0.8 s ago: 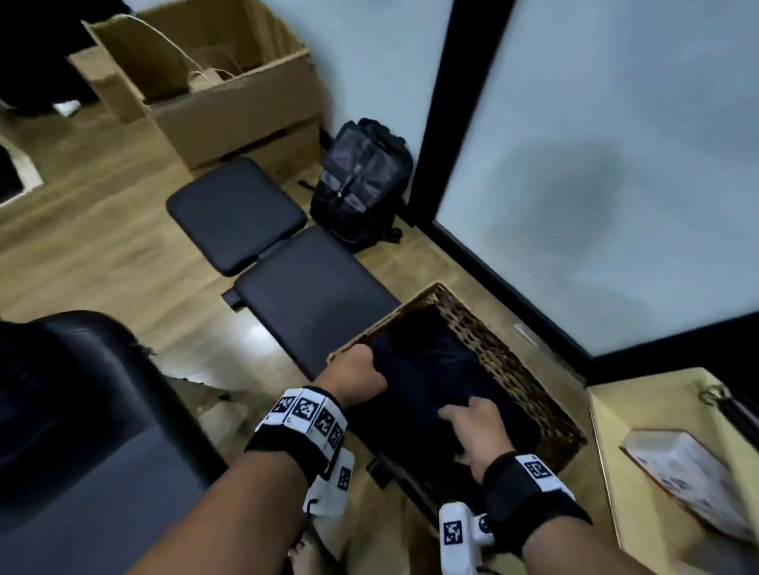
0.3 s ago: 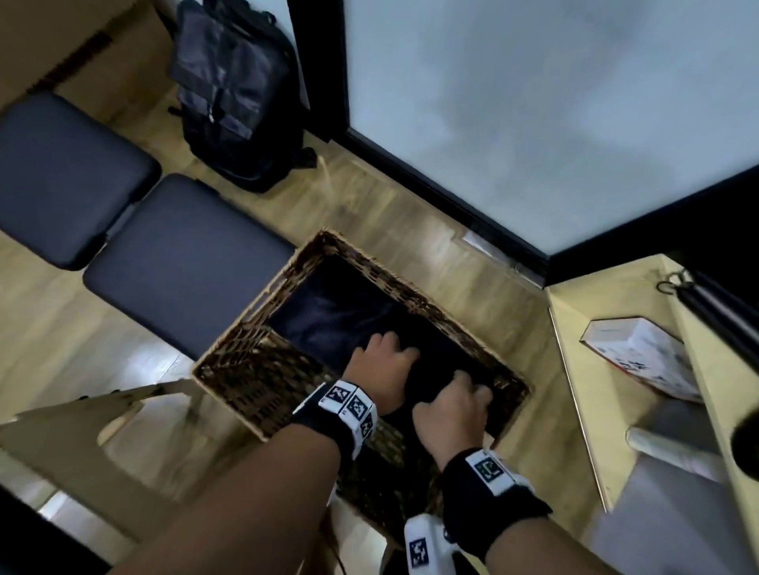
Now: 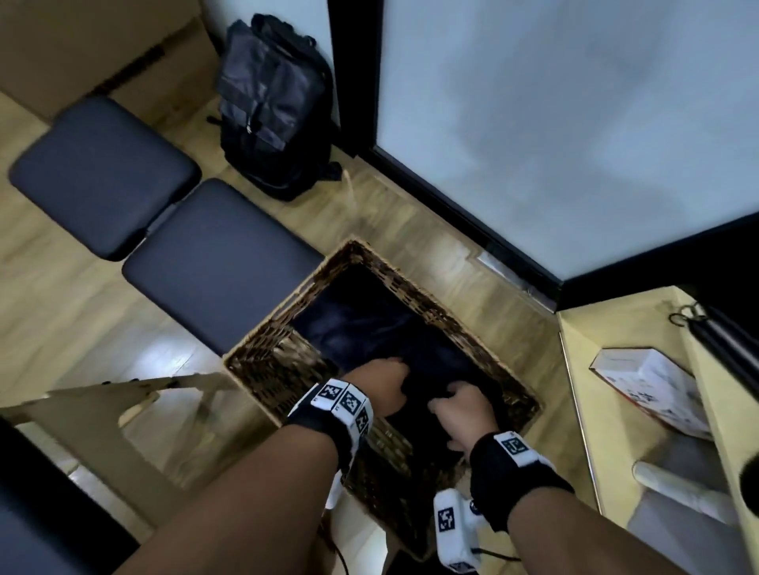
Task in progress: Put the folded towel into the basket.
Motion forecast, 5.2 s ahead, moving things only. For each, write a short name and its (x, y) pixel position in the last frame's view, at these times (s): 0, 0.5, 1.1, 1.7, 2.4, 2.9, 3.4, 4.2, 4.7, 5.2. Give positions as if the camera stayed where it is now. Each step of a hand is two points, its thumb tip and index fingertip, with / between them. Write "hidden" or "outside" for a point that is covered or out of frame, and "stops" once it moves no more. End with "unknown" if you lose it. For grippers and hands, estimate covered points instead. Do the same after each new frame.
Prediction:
folded dark navy towel: (434, 379) (456, 369) stops
folded dark navy towel: outside outside outside outside (144, 464) (381, 323) (376, 323) (352, 316) stops
left hand: (398, 395)/(401, 378) (123, 444)/(109, 470) outside outside outside (338, 301)/(330, 275) (349, 338)/(360, 313) outside outside outside
right hand: (428, 406)/(438, 396) (186, 457)/(197, 476) outside outside (67, 497)/(87, 502) (377, 348)/(389, 348) (382, 353)/(390, 326) outside outside outside

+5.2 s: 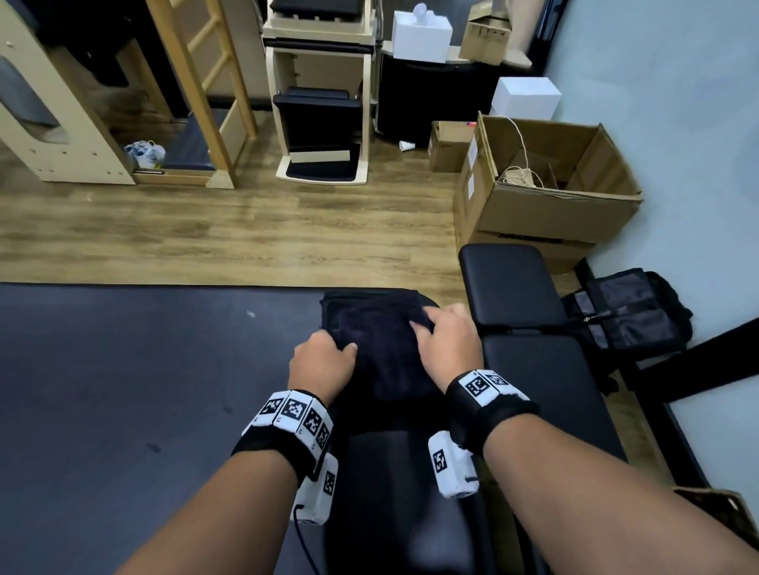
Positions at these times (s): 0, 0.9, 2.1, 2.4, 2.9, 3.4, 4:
folded dark navy towel: (379, 344) (487, 460) outside outside outside stops
folded dark navy towel: hidden (366, 341) (366, 341) (366, 341) (366, 341) (371, 339) (505, 454)
left hand: (358, 342)/(335, 356) (451, 438)/(447, 431) outside outside (554, 454)/(547, 447) (352, 354)/(331, 344) (518, 446)/(500, 421)
right hand: (409, 320)/(409, 316) (499, 424)/(492, 420) outside outside (592, 479)/(585, 473) (398, 338)/(411, 337) (541, 483)/(546, 472)

